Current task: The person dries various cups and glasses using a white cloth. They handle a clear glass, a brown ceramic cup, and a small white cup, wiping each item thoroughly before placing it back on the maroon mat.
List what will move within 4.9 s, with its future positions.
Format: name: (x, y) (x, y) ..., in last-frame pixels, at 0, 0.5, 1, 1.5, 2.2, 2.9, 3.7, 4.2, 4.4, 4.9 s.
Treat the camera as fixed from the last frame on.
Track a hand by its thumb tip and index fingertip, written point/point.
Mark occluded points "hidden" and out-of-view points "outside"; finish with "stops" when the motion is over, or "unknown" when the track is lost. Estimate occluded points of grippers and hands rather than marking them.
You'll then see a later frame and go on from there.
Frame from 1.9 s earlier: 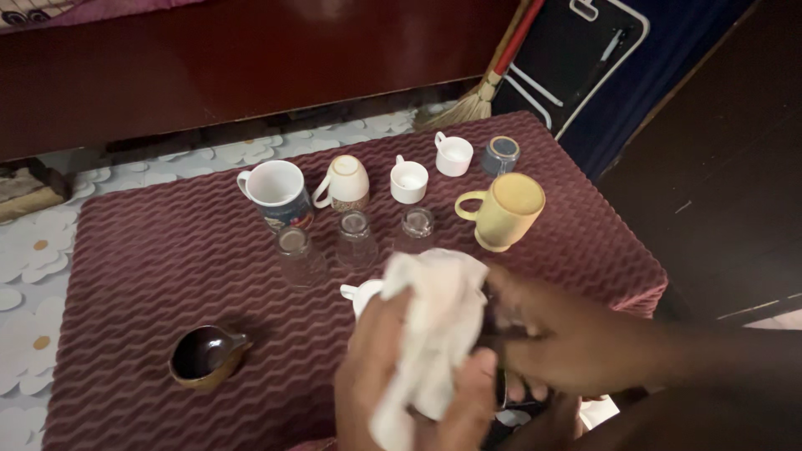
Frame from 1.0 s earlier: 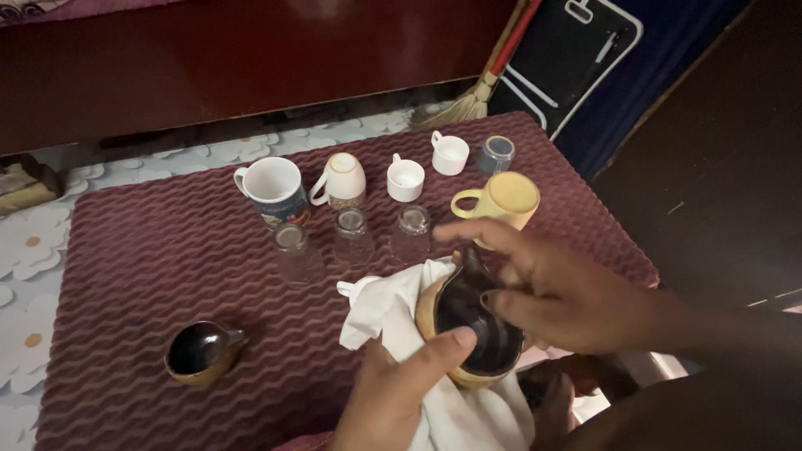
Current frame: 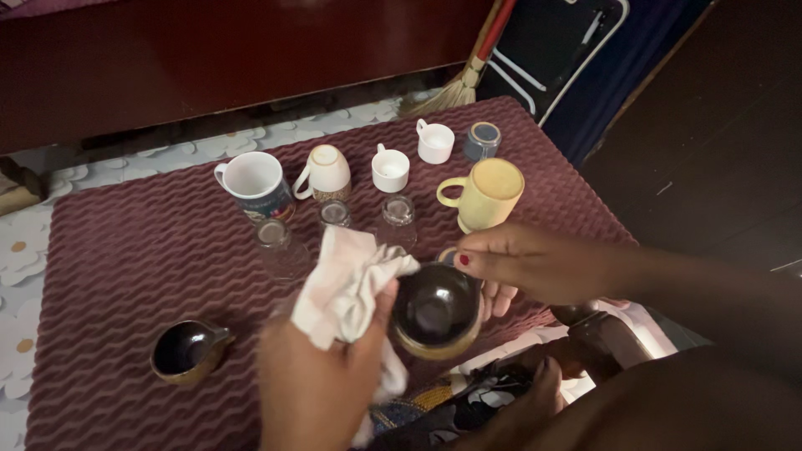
white cloth: (351, 294) (408, 323) (387, 337) (388, 352) (395, 328) (402, 344) (393, 295) (397, 332) (385, 308) (394, 276)
brown ceramic cup: (436, 311) (438, 309) (439, 308) (413, 289) (443, 345) (476, 407) (486, 395) (488, 399) (477, 379) (492, 372)
left hand: (384, 303)/(368, 278) (442, 357)/(433, 310) (442, 351)/(438, 310) (406, 319)/(400, 295) (438, 331)/(430, 292) (444, 335)/(431, 285) (442, 304)/(436, 279) (448, 342)/(442, 296) (427, 306)/(413, 265) (477, 315)/(466, 225)
right hand: (463, 260)/(458, 296) (444, 307)/(446, 313) (465, 373)/(450, 319) (462, 354)/(459, 305) (454, 351)/(440, 312) (471, 388)/(432, 351) (479, 388)/(470, 367) (464, 377)/(405, 335) (462, 376)/(439, 337) (486, 328)/(414, 245)

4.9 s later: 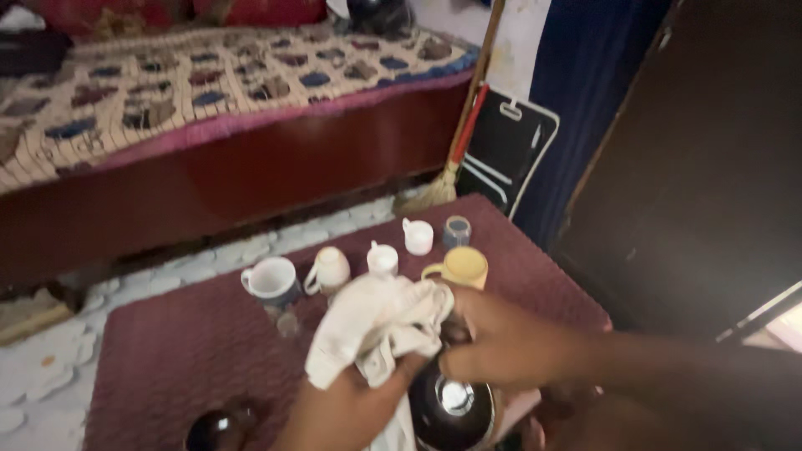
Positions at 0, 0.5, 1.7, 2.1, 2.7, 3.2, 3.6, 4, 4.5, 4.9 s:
white cloth: (376, 332) (381, 327) (338, 335) (340, 340) (324, 324) (337, 323) (337, 331) (363, 313) (360, 302) (343, 334)
brown ceramic cup: (451, 403) (443, 367) (411, 339) (410, 340) (417, 344) (422, 320) (434, 321) (438, 332) (488, 260) (455, 287)
left hand: (430, 354)/(418, 297) (413, 337)/(416, 315) (353, 316)/(350, 308) (359, 318)/(356, 309) (332, 313)/(337, 300) (319, 306)/(328, 289) (311, 323)/(319, 295) (373, 362)/(375, 306) (274, 292)/(291, 306) (287, 300)/(301, 291)
right hand: (444, 369)/(393, 315) (436, 359)/(403, 314) (432, 351)/(404, 332) (427, 354)/(402, 338) (430, 344)/(400, 321) (445, 284)/(415, 313) (452, 316)/(405, 308) (460, 335)/(415, 325) (514, 246)/(470, 242) (454, 286)/(422, 271)

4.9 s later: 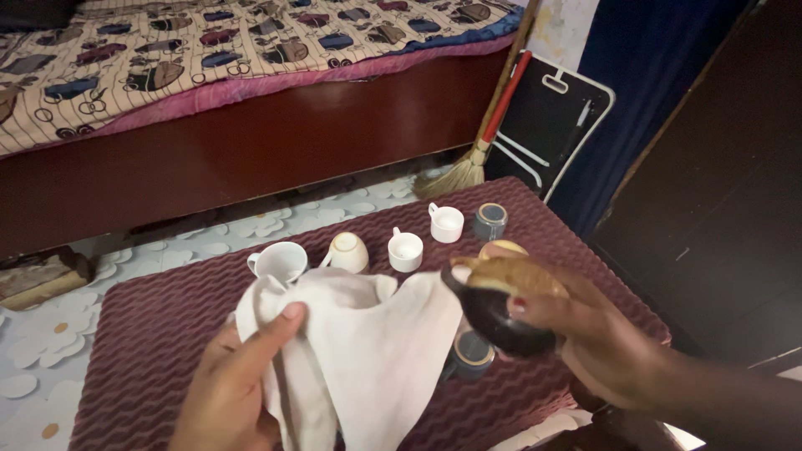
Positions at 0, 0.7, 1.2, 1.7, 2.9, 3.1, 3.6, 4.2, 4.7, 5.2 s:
white cloth: (363, 351) (355, 359) (433, 394) (362, 353) (438, 395) (403, 385) (471, 412) (460, 427) (443, 434) (451, 428)
brown ceramic cup: (511, 303) (500, 360) (539, 379) (485, 345) (490, 373) (493, 366) (476, 358) (459, 364) (459, 365) (464, 356)
left hand: (295, 308)/(313, 295) (242, 296)/(268, 307) (442, 409)/(446, 349) (359, 340)/(331, 319) (489, 439)/(499, 406) (476, 427)/(497, 384) (494, 425)/(493, 370) (478, 417)/(477, 371) (469, 439)/(462, 389) (472, 416)/(477, 370)
right hand: (515, 306)/(464, 277) (514, 409)/(473, 346) (603, 359)/(497, 351) (501, 302)/(450, 323) (474, 329)/(450, 373) (478, 320)/(454, 365) (477, 329)/(439, 336) (472, 351)/(427, 319) (500, 329)/(436, 335) (492, 430)/(435, 317)

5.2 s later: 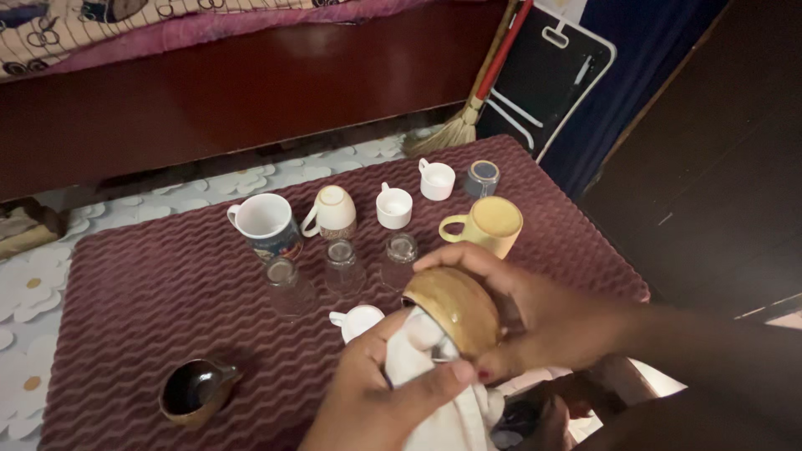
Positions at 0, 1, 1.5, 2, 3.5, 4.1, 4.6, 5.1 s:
white cloth: (439, 382) (363, 353) (437, 381) (353, 333) (398, 333) (392, 343) (458, 408) (389, 329)
brown ceramic cup: (454, 311) (468, 370) (436, 321) (439, 322) (449, 329) (458, 338) (461, 329) (440, 281)
left hand: (461, 370)/(466, 326) (443, 418)/(441, 401) (443, 367)/(443, 327) (411, 362)/(421, 323) (405, 343)/(406, 303) (437, 384)/(446, 375) (450, 350)/(447, 315) (385, 328)/(380, 272)
right hand: (482, 383)/(424, 272) (509, 396)/(469, 358) (468, 379)/(467, 342) (467, 367)/(481, 334) (489, 368)/(482, 328) (488, 376)/(494, 339) (494, 388)/(440, 337) (483, 260)/(462, 274)

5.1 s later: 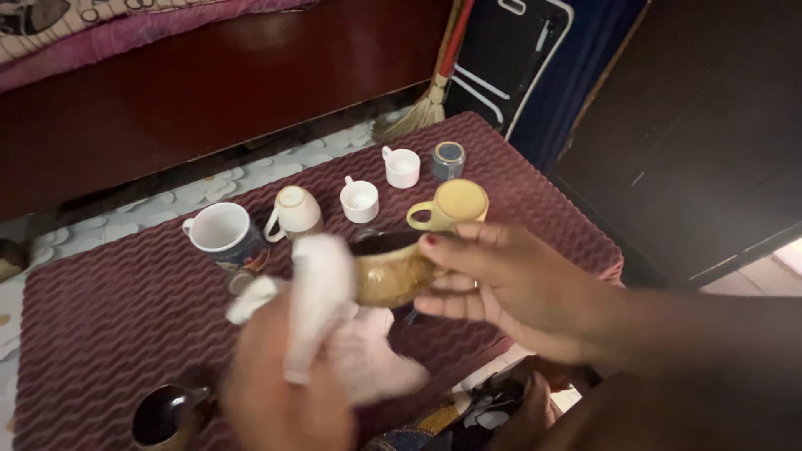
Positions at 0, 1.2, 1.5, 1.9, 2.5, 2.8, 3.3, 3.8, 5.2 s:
white cloth: (338, 326) (350, 334) (353, 295) (384, 398) (314, 328) (372, 306) (370, 383) (323, 293) (331, 319)
brown ceramic cup: (391, 269) (368, 316) (367, 313) (365, 309) (368, 317) (386, 314) (373, 315) (384, 309) (375, 312)
left hand: (334, 325)/(323, 267) (310, 284)/(332, 256) (424, 346)/(420, 296) (301, 309)/(308, 266) (306, 300)/(313, 264) (395, 347)/(368, 289) (313, 306)/(325, 271) (350, 319)/(331, 277) (323, 309)/(317, 262)
right hand: (432, 243)/(415, 259) (426, 289)/(406, 332) (426, 294)/(399, 324) (427, 283)/(410, 319) (415, 296)/(394, 319) (427, 284)/(401, 292) (423, 291)/(409, 309) (427, 289)/(409, 314) (417, 288)/(402, 313)

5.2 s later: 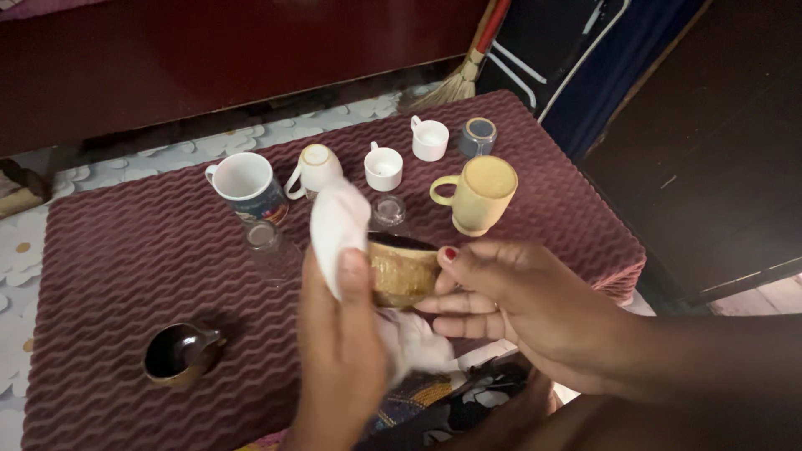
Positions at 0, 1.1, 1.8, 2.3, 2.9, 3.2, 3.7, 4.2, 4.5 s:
white cloth: (357, 269) (405, 363) (373, 347) (403, 331) (327, 343) (280, 347) (208, 365) (225, 354) (237, 358)
brown ceramic cup: (401, 269) (378, 275) (422, 326) (454, 376) (378, 272) (335, 305) (235, 274) (200, 269) (224, 267)
left hand: (352, 257)/(348, 211) (329, 245)/(384, 246) (404, 289)/(423, 281) (444, 329)/(465, 317) (341, 258)/(360, 264) (303, 291)/(306, 268) (203, 266)/(183, 267) (167, 266)/(160, 259) (191, 263)/(184, 251)
right hand: (448, 250)/(427, 275) (436, 294)/(419, 295) (480, 307)/(437, 283) (483, 316)/(476, 325) (435, 262)/(414, 248) (404, 328)/(382, 286) (347, 304)/(331, 257) (336, 276)/(328, 238) (339, 269)/(329, 220)

